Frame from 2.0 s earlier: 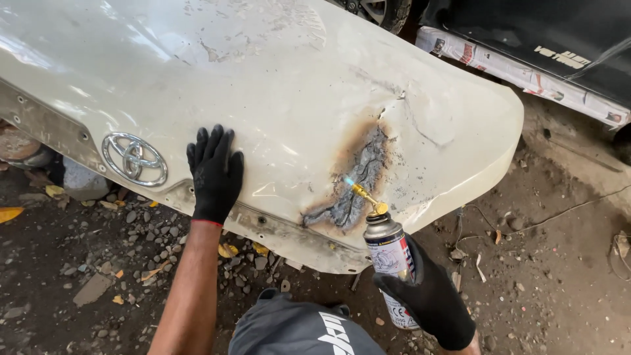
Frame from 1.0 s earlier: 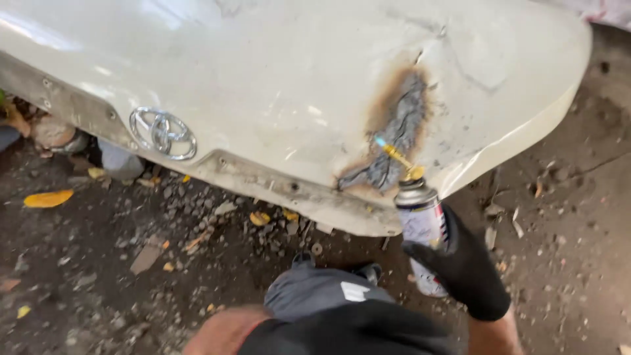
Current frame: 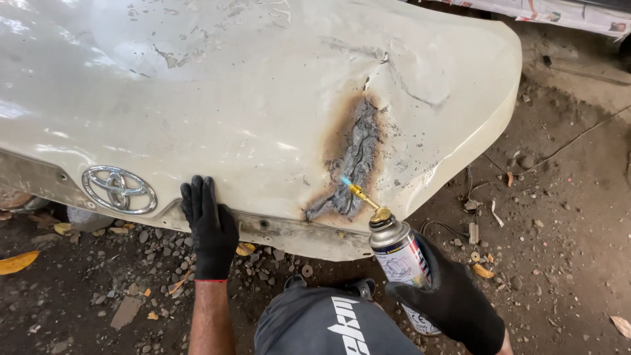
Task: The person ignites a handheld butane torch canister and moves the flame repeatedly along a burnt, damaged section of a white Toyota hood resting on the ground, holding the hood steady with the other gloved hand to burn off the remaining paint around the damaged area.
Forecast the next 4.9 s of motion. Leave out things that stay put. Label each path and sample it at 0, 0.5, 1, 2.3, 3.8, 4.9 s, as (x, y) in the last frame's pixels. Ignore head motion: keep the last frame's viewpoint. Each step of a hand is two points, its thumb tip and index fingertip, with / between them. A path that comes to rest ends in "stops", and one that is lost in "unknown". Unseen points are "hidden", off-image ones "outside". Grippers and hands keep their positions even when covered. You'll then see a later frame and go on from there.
butane torch canister with brass nozzle: (401, 264) (394, 263) (390, 266) (395, 261) (392, 269) (354, 279)
right hand: (387, 285)/(400, 232) (381, 289)/(393, 233) (375, 290)/(386, 239) (381, 284)/(393, 233) (379, 295)/(394, 239) (336, 294)/(354, 265)

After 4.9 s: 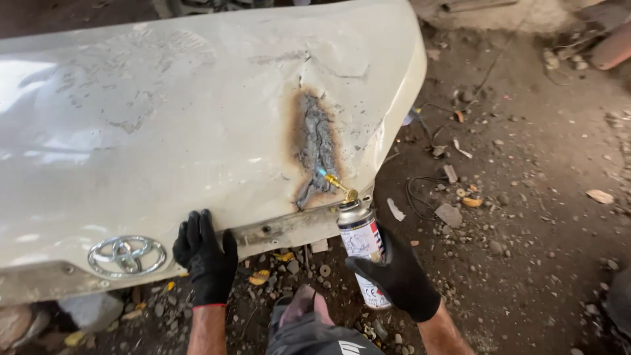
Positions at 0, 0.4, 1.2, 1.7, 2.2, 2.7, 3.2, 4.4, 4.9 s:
butane torch canister with brass nozzle: (362, 244) (348, 265) (328, 277) (328, 283) (325, 284) (327, 279) (333, 280) (336, 288) (324, 290)
left hand: (229, 234)/(204, 213) (222, 223)/(212, 225) (223, 226)/(214, 223) stops
right hand: (352, 261)/(357, 234) (333, 280)/(347, 253) (308, 287)/(337, 266) (309, 298)/(333, 272) (306, 301)/(332, 271) (306, 292)/(336, 265) (313, 294)/(336, 272) (316, 300)/(339, 283) (306, 302)/(329, 277)

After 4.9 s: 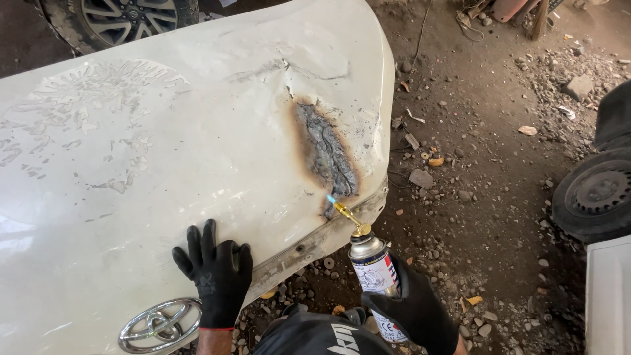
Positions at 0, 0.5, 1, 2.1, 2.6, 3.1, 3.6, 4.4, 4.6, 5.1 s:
butane torch canister with brass nozzle: (375, 276) (381, 274) (382, 273) (385, 272) (387, 273) (387, 271) (386, 268) (394, 267) (394, 267) (404, 243)
left hand: (244, 246)/(232, 249) (244, 247)/(232, 248) (245, 247)/(233, 250) (245, 246)/(234, 247) (247, 244)/(235, 244) (246, 245)/(235, 246) (245, 245)/(234, 247) (244, 243)/(232, 245) (243, 244)/(231, 246) (237, 241)/(210, 227)
right hand: (365, 294)/(371, 262) (371, 291)/(377, 263) (372, 290)/(378, 260) (371, 285)/(385, 261) (376, 289)/(386, 263) (376, 287)/(384, 256) (375, 283)/(385, 257) (380, 281)/(392, 261) (380, 279)/(392, 257) (397, 258)/(400, 237)

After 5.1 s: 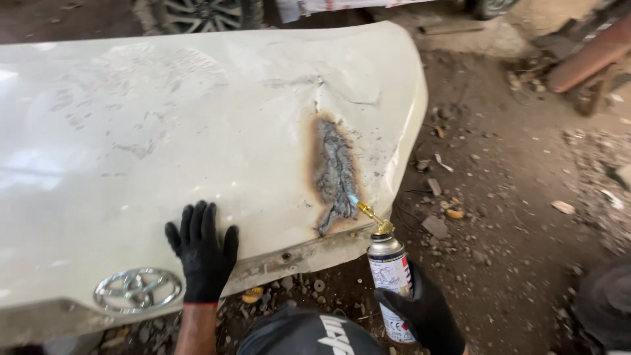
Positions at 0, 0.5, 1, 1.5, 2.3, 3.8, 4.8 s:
butane torch canister with brass nozzle: (390, 277) (410, 257) (413, 244) (410, 225) (406, 168) (379, 146) (373, 146)
left hand: (232, 228)/(211, 208) (223, 234)/(185, 220) (235, 236)/(195, 220) (237, 243)/(200, 226) (237, 242)/(204, 229) stops
right hand: (378, 289)/(388, 270) (401, 272)/(404, 250) (407, 261)/(405, 237) (404, 240)/(403, 213) (402, 182)/(396, 156) (375, 160)/(372, 138) (366, 158)/(366, 144)

